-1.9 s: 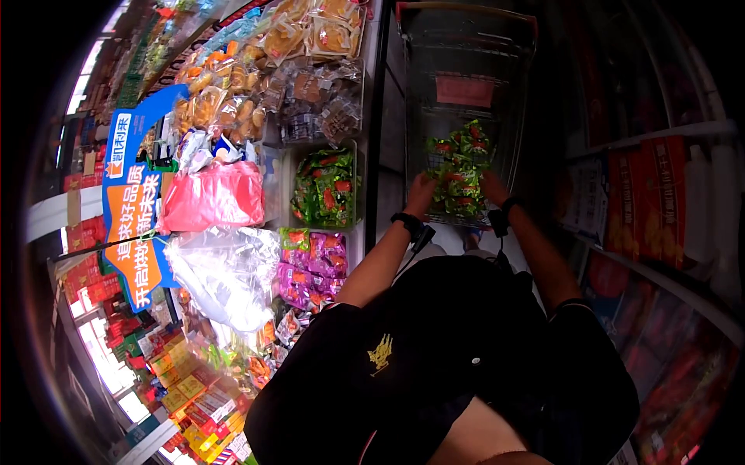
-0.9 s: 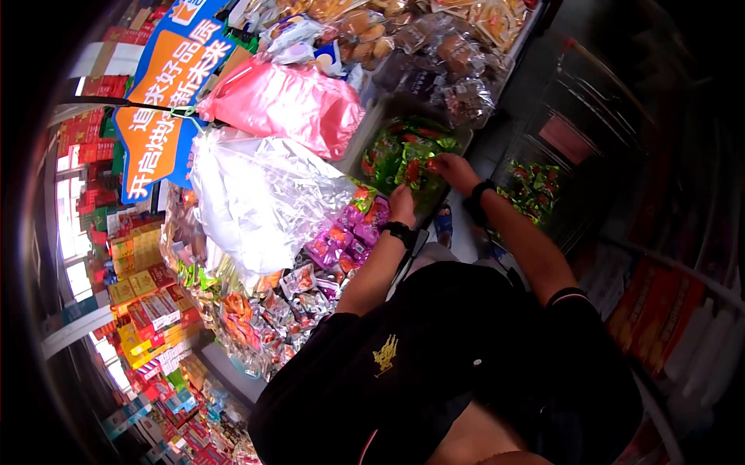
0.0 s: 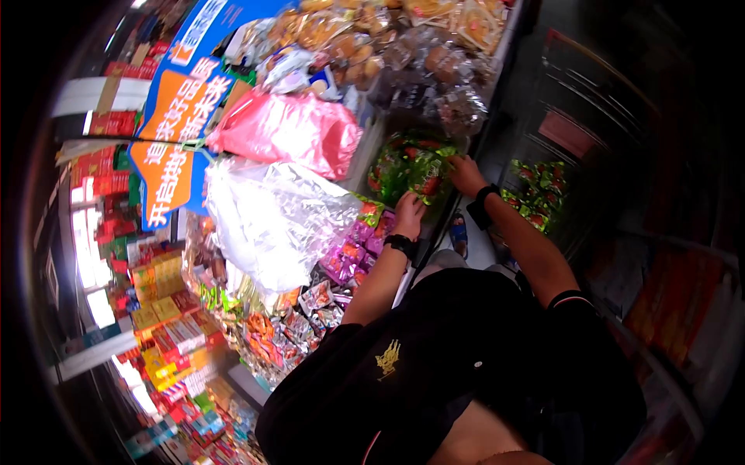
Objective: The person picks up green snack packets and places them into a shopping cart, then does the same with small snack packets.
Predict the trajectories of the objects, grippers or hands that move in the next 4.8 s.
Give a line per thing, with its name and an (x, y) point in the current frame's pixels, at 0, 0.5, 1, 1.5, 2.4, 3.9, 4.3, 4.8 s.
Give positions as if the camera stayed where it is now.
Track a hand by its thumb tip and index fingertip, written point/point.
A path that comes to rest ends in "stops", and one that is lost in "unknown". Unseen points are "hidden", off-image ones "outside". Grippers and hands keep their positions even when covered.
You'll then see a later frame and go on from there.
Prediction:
green snack packets: (428, 178) (528, 220) (541, 227) hidden hidden hidden hidden hidden
green snack packets: hidden hidden hidden hidden (424, 171) (555, 229) hidden hidden
left hand: (418, 196)/(418, 191) (510, 217)/(509, 208) (508, 220)/(504, 206) (437, 206)/(439, 202) (419, 180)/(410, 173) (532, 235)/(539, 222) (566, 248)/(569, 246) (590, 252)/(589, 252)
right hand: (451, 172)/(450, 158) (549, 220)/(550, 222) (568, 224)/(566, 230) (508, 195)/(506, 193) (430, 177)/(442, 174) (577, 229)/(578, 225) (582, 191)/(578, 186) (607, 171)/(604, 167)

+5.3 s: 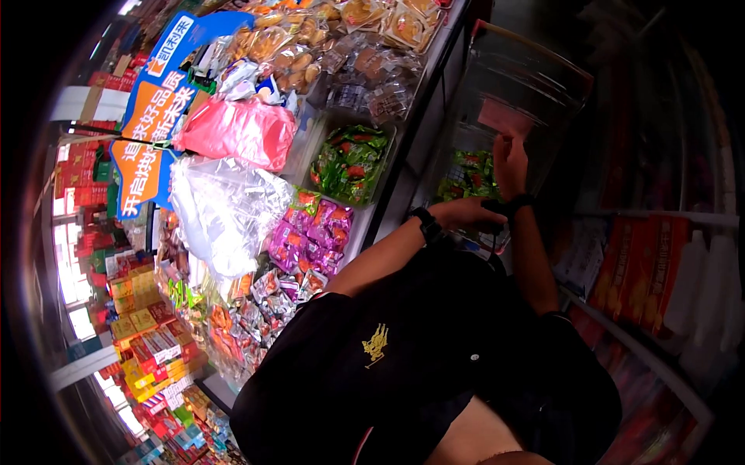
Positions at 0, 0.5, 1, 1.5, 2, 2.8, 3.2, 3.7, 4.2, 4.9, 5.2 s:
green snack packets: hidden hidden hidden (354, 152) (362, 152) (443, 178) (475, 204) (460, 203) hidden hidden hidden
left hand: (501, 218)/(504, 217) (469, 201)/(471, 205) (351, 172)/(356, 170) (347, 145)/(346, 137) (361, 154)/(358, 146) (419, 170)/(422, 171) (468, 200)/(475, 201) (434, 191)/(437, 185) (350, 178)/(354, 173) (317, 167)/(320, 161) (320, 166)/(318, 158)
right hand: (498, 140)/(502, 134) (471, 141)/(468, 137) (396, 171)/(396, 166) (356, 158)/(358, 156) (360, 154)/(362, 156) (447, 177)/(447, 179) (496, 204)/(494, 206) (488, 193)/(490, 184) (409, 174)/(409, 171) (339, 157)/(344, 151) (337, 154)/(339, 151)

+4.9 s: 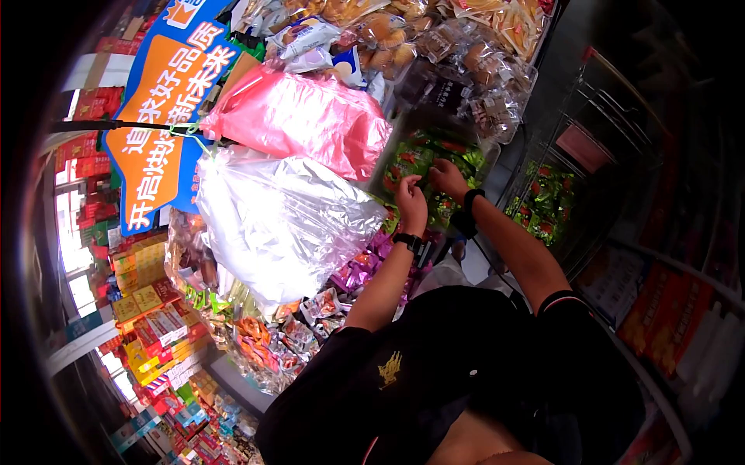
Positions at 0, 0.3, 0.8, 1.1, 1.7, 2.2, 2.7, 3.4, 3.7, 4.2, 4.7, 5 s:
green snack packets: (424, 180) (421, 175) (482, 192) (538, 226) (547, 235) hidden hidden hidden hidden hidden hidden hidden
green snack packets: hidden hidden hidden hidden hidden hidden (443, 190) (440, 183) (465, 192) (552, 233) (549, 235) hidden
left hand: (415, 185)/(419, 178) (414, 182)/(413, 171) (461, 188)/(454, 179) (518, 222)/(517, 211) (520, 215)/(519, 208) (433, 194)/(425, 182) (424, 181)/(403, 167) (428, 181)/(422, 172) (447, 181)/(438, 172) (534, 227)/(533, 215) (525, 207)/(523, 204) (448, 198)/(440, 189)
right hand: (430, 169)/(433, 160) (425, 163)/(424, 158) (509, 198)/(506, 198) (558, 228)/(558, 230) (564, 243)/(561, 240) (516, 214)/(512, 210) (468, 193)/(464, 188) (445, 187)/(446, 185) (486, 193)/(482, 190) (573, 235)/(572, 233) (574, 231)/(569, 230) (536, 214)/(532, 215)

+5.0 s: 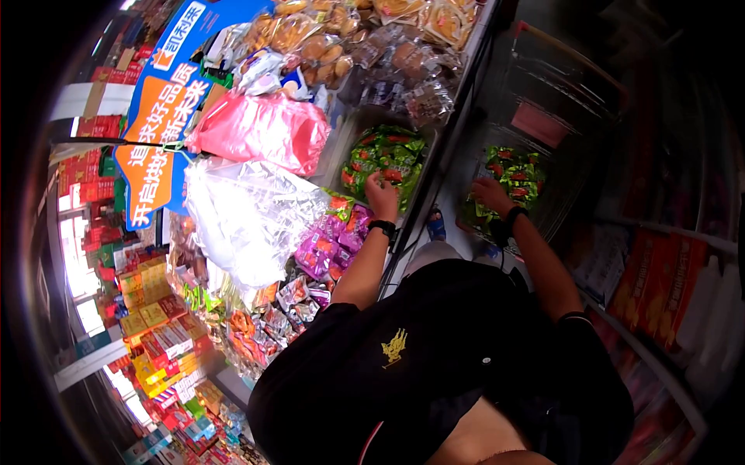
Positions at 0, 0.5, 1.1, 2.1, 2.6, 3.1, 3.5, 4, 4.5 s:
green snack packets: hidden (379, 176) (369, 173) (473, 193) (514, 216) hidden hidden hidden hidden
left hand: (385, 181)/(378, 174) (358, 175)/(341, 171) (373, 175)/(362, 166) (456, 183)/(454, 179) (489, 211)/(493, 198) (435, 203)/(438, 199) (386, 188)/(389, 183) (389, 176)/(377, 165) (391, 179)/(381, 167)
right hand: (474, 185)/(473, 187) (393, 178)/(392, 177) (376, 176)/(376, 175) (490, 195)/(491, 201) (537, 220)/(535, 221) (513, 206)/(509, 204) (458, 183)/(457, 179) (397, 169)/(402, 161) (398, 175)/(406, 170)

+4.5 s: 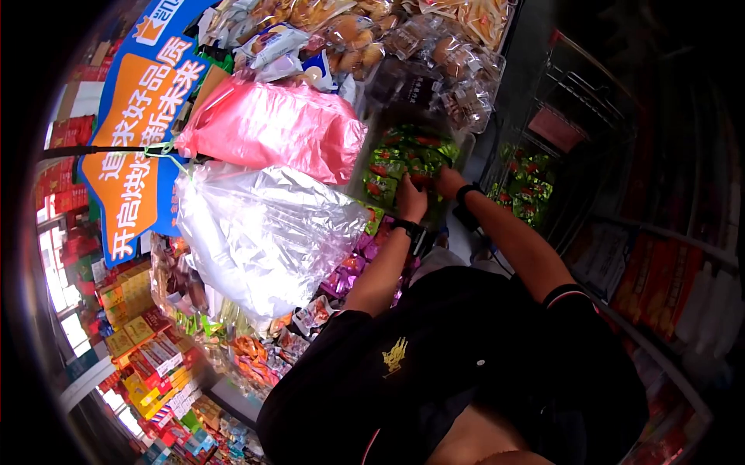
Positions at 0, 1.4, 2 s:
green snack packets: (425, 180) (547, 213) hidden
left hand: (425, 187)/(412, 173) (527, 208)/(522, 200) (461, 207)/(462, 204)
right hand: (430, 181)/(437, 176) (564, 218)/(562, 213) (528, 204)/(523, 202)

